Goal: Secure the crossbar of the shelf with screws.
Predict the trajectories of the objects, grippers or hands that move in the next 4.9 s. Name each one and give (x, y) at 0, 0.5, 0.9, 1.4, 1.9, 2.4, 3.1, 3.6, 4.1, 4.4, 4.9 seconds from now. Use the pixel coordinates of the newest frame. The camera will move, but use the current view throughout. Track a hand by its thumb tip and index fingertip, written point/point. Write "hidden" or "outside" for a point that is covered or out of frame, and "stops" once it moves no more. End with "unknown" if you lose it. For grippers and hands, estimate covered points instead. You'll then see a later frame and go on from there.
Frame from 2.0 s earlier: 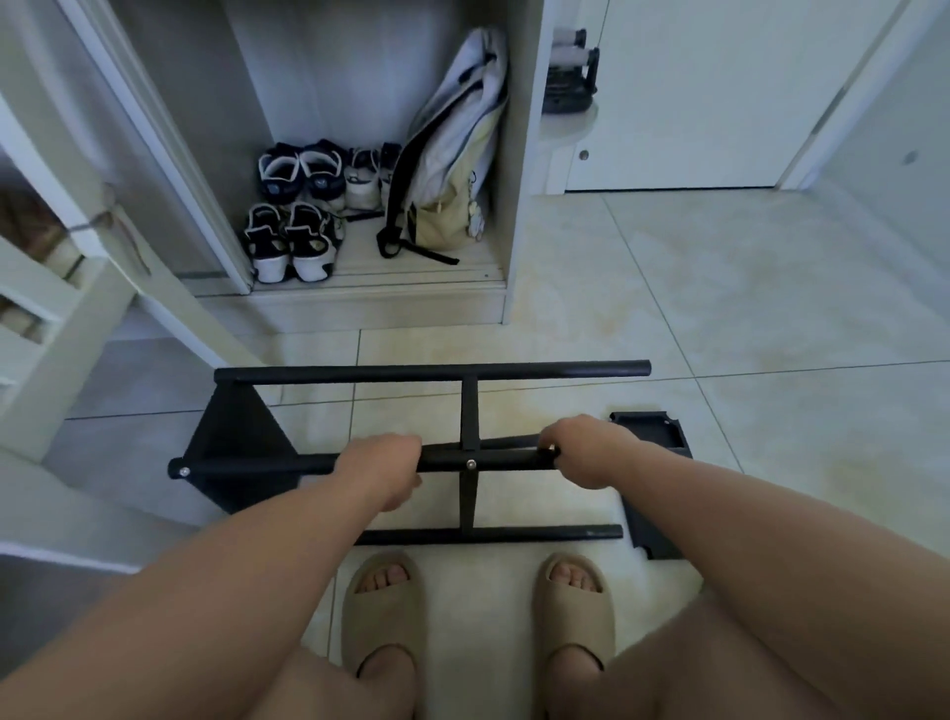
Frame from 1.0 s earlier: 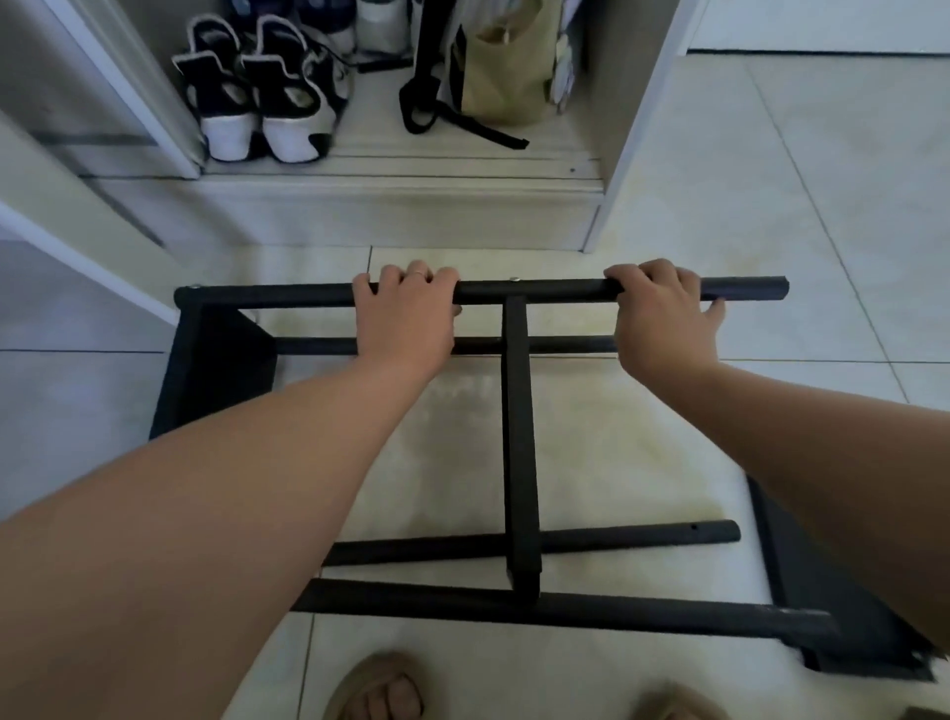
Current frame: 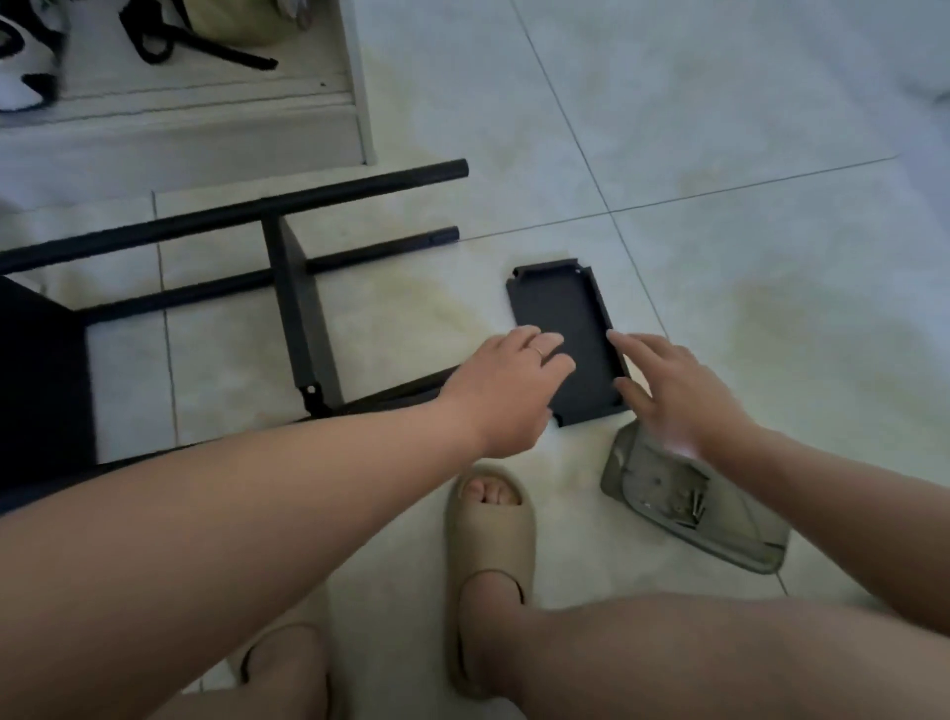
black metal shelf frame: (282, 319) (282, 319) (282, 319) (282, 319) (282, 319) (282, 319) (302, 319) (298, 324) stops
silver screw: hidden hidden hidden hidden (660, 425) (479, 379) (327, 418) (306, 430) stops
left hand: (548, 402)/(566, 354) (611, 476)/(646, 466) (630, 474)/(637, 460) (629, 476)/(639, 462) (572, 460)/(596, 438) (322, 366)/(329, 338) (299, 441)/(296, 428) (286, 428)/(279, 423) (293, 431)/(302, 417) (294, 427)/(306, 416) (301, 428)/(316, 411)
right hand: (619, 379)/(612, 331) (679, 478)/(669, 471) (658, 497)/(657, 482) (639, 449)/(645, 453) (662, 437)/(652, 415) (477, 378)/(486, 379) (344, 427)/(338, 424) (323, 444)/(326, 440) (315, 442)/(313, 442) (311, 428)/(322, 432) (311, 429)/(321, 433)

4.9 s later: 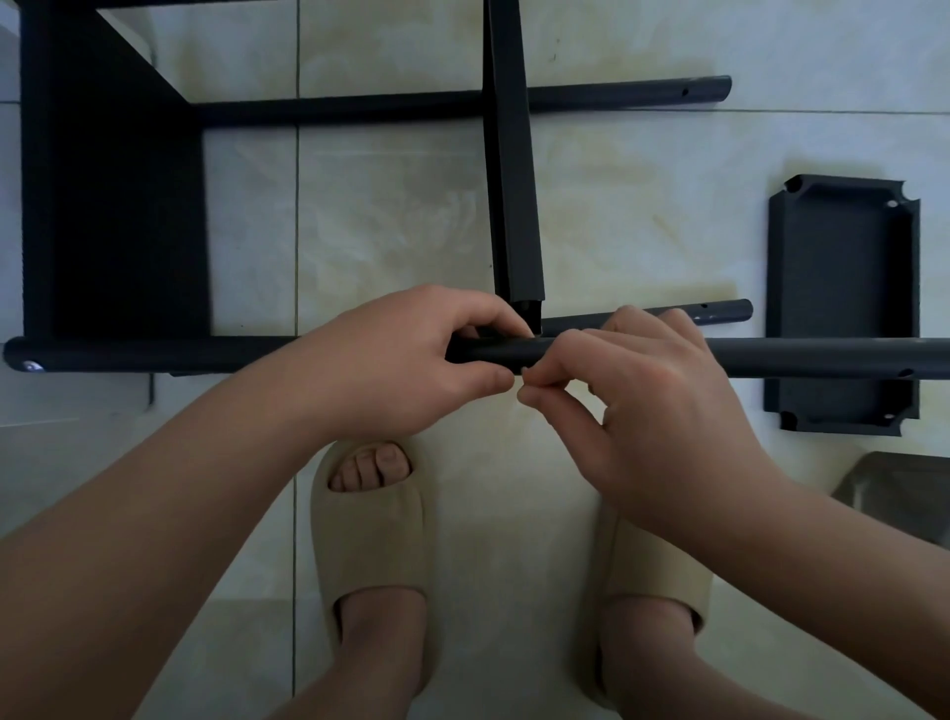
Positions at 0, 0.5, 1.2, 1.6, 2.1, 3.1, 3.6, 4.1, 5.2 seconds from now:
silver screw: (524, 374) (520, 379) (519, 380) (519, 381) (521, 385) (522, 361) (517, 325) hidden hidden
left hand: (521, 375)/(547, 352) (524, 373)/(546, 357) (522, 373)/(547, 354) (521, 375)/(546, 356) (519, 380)/(544, 361) (515, 382)/(516, 329) (537, 242)/(527, 301) (541, 241)/(516, 303) (530, 244)/(499, 303)
right hand: (537, 382)/(550, 392) (536, 382)/(550, 398) (540, 382)/(537, 391) (542, 380)/(543, 390) (538, 397)/(540, 403) (538, 367)/(566, 351) (524, 354)/(568, 345) (526, 334)/(566, 326) (515, 324)/(562, 320)

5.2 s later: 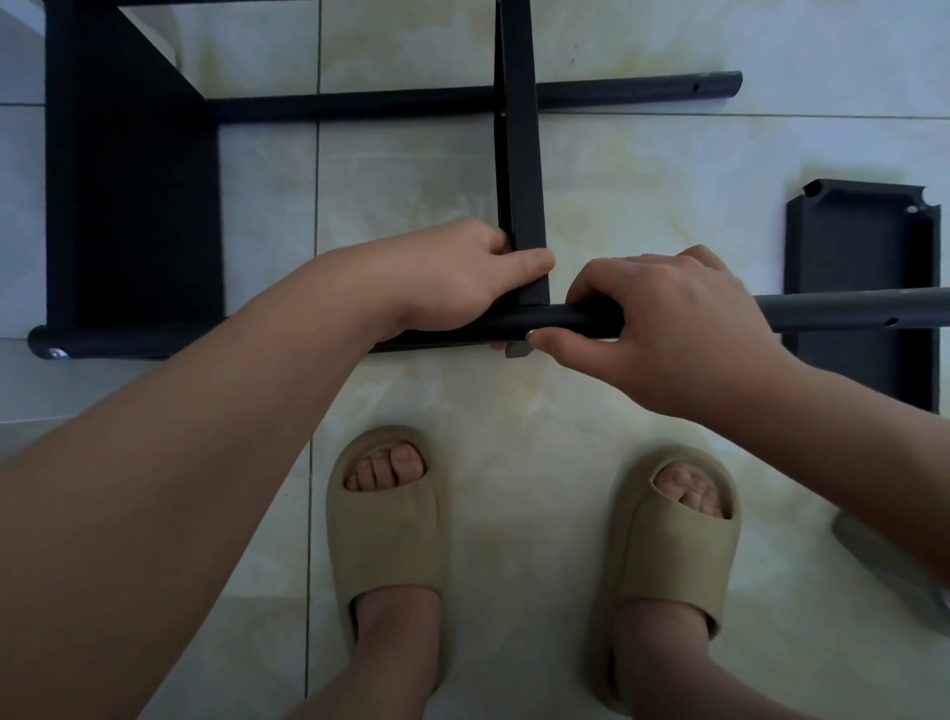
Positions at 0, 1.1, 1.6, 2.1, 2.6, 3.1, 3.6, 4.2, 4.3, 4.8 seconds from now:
black metal shelf frame: (490, 190) (459, 182) (459, 182) (459, 182) (459, 182) (459, 182) (459, 182) (490, 174) stops
small silver nut: hidden hidden hidden hidden hidden outside (772, 339) (431, 227) (442, 238) hidden
left hand: (551, 247)/(519, 305) outside outside outside outside outside (728, 317)/(846, 298) (429, 209)/(455, 207) (440, 220)/(466, 219) (487, 279)/(521, 274)
right hand: (538, 326)/(582, 323) outside outside (931, 497)/(926, 496) (943, 482)/(936, 487) outside outside (528, 350)/(540, 170) (524, 344)/(538, 169) (517, 335)/(528, 163)

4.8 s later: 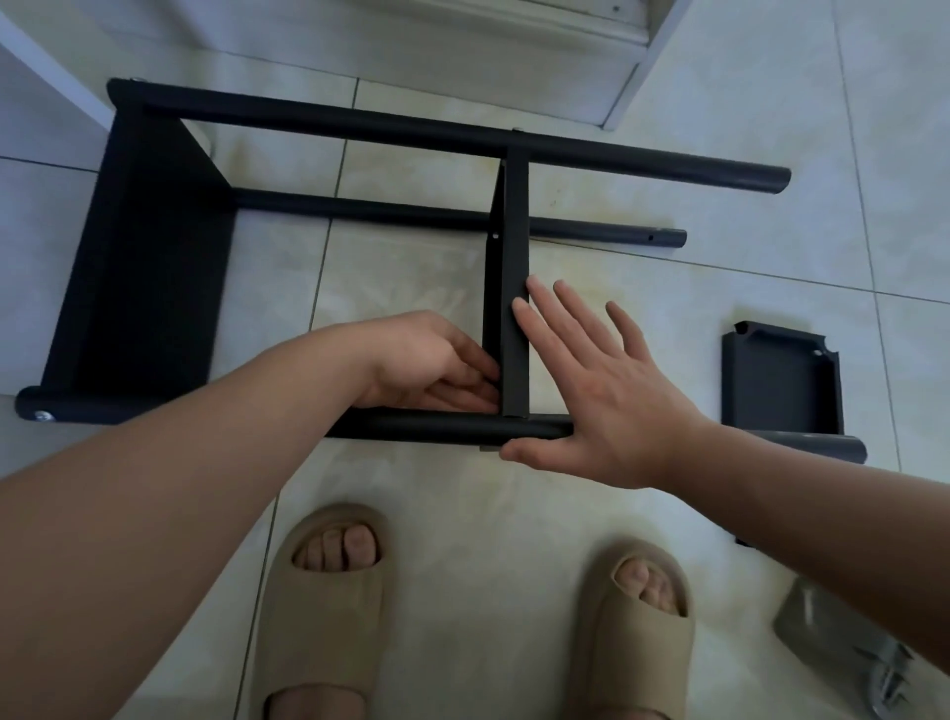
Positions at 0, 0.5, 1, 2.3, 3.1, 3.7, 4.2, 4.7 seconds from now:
left hand: (473, 384)/(503, 382) (492, 405)/(511, 413) (489, 401)/(504, 413) (493, 410)/(512, 417) stops

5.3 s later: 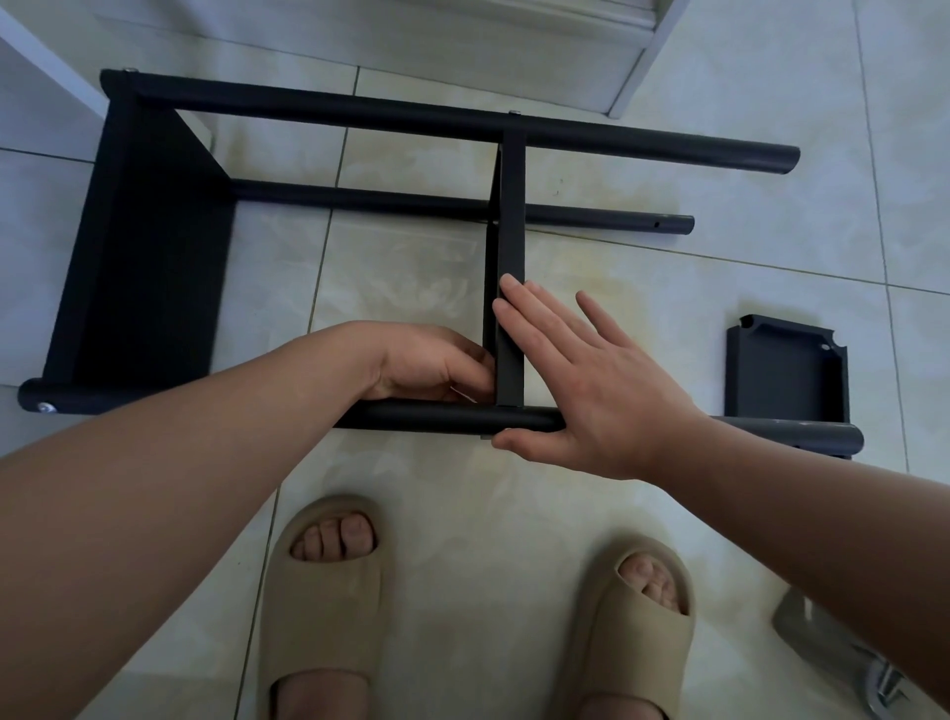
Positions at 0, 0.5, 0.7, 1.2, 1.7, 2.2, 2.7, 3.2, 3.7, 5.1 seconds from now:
left hand: (493, 401)/(507, 407) (489, 399)/(512, 395) (486, 405)/(506, 405) (483, 406)/(497, 403) (491, 397)/(514, 390) (483, 402)/(497, 395) (486, 399)/(506, 385) (496, 402)/(509, 406) (490, 402)/(507, 401) (486, 399)/(498, 397)

